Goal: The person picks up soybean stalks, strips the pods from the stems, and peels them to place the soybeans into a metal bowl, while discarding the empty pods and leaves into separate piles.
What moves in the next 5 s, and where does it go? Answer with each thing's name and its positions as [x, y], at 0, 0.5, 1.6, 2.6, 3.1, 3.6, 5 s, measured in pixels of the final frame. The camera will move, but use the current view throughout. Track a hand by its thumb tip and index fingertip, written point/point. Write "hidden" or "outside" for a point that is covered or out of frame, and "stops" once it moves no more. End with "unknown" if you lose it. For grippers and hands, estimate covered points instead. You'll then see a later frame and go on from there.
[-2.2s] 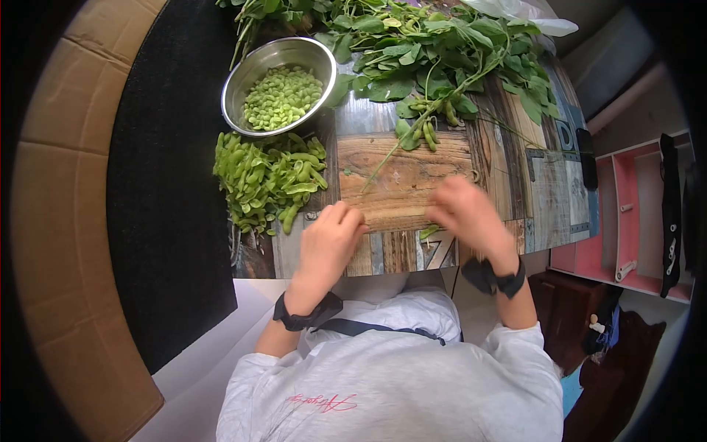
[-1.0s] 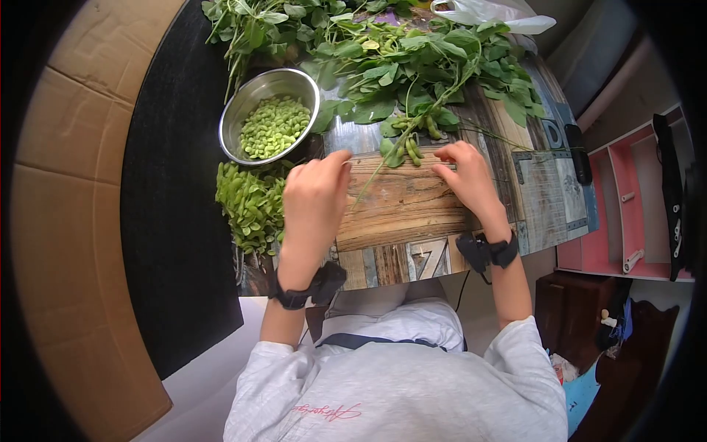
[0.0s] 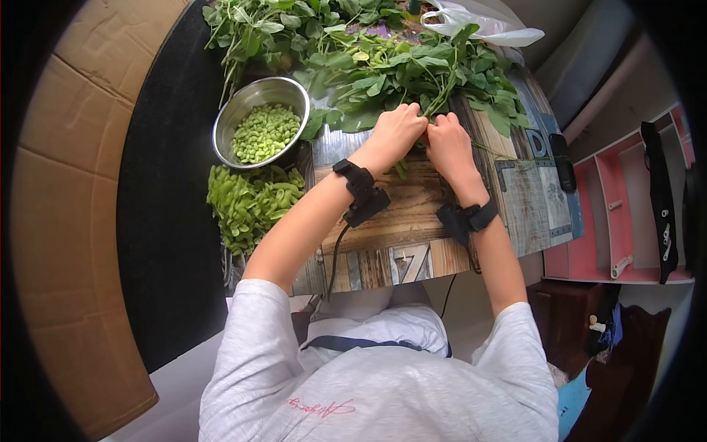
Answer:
leafy soybean stalk with pods: [431, 112] [425, 105] [426, 108] [415, 113] [392, 97] [374, 101] [374, 101]
plump green soybean pod: hidden hidden hidden [421, 113] [462, 109] [388, 147] [372, 167]
left hand: [414, 131]/[416, 128] [415, 126]/[412, 124] [424, 112]/[425, 107] [411, 118]/[414, 117] [376, 114]/[373, 115] [375, 146]/[381, 139] [365, 177]/[362, 169]
right hand: [434, 139]/[433, 135] [432, 129]/[430, 126] [437, 117]/[433, 111] [430, 116]/[427, 110] [462, 103]/[456, 100] [396, 140]/[386, 141] [375, 172]/[371, 167]

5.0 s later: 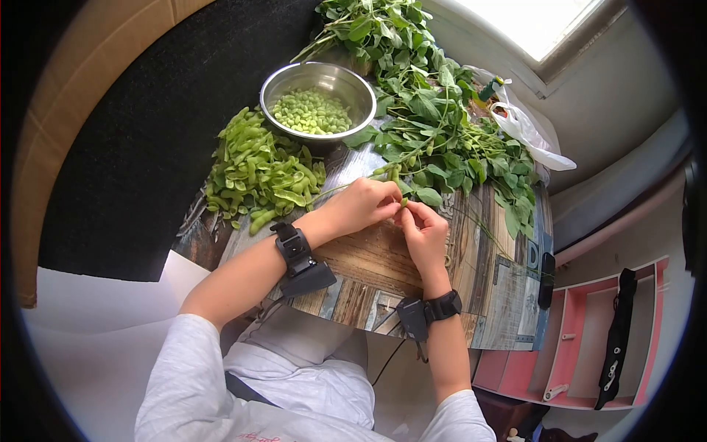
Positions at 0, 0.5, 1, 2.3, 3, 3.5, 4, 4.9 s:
left hand: [396, 207]/[395, 199] [395, 209]/[391, 201] [394, 212]/[390, 206] [394, 206]/[392, 206] [397, 201]/[394, 204] [403, 205]/[397, 208] [406, 205]/[401, 205] [392, 175]/[398, 170]

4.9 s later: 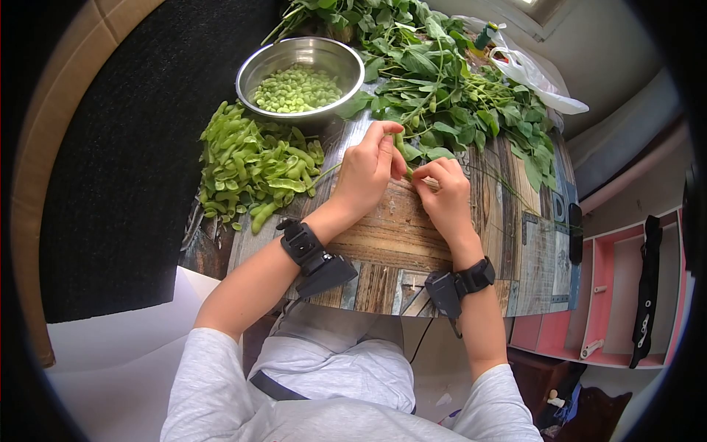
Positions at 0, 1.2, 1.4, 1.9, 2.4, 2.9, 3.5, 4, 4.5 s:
plump green soybean pod: [408, 171] [421, 163] [420, 163] [421, 165] [421, 163] [415, 165] stops
left hand: [394, 141]/[400, 134] [419, 174]/[420, 151] [415, 173]/[415, 155] [414, 175]/[416, 158] [415, 171]/[411, 162] [411, 173]/[408, 166] [408, 177]/[404, 170] stops

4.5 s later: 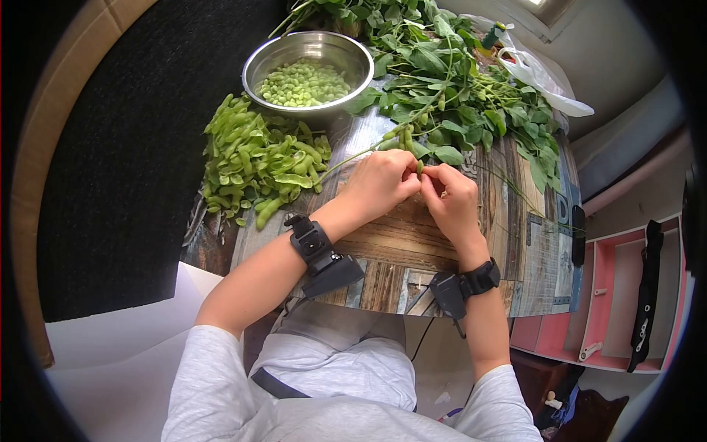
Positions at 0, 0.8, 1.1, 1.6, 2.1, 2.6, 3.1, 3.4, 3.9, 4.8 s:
left hand: [415, 178]/[409, 171] [413, 175]/[413, 179] [415, 173]/[414, 177] [415, 172]/[414, 179] [416, 165]/[416, 170] [413, 160]/[415, 165] [414, 160]/[416, 164] [414, 158]/[418, 163] [421, 153]/[417, 149] [415, 164]/[416, 149]
right hand: [423, 177]/[426, 173] [433, 173]/[426, 176] [428, 170]/[425, 160] [425, 173]/[425, 155] [422, 175]/[427, 164] [417, 180]/[427, 159] [418, 179]/[431, 165] [419, 179]/[431, 168] [417, 178]/[427, 157] [421, 176]/[431, 169]

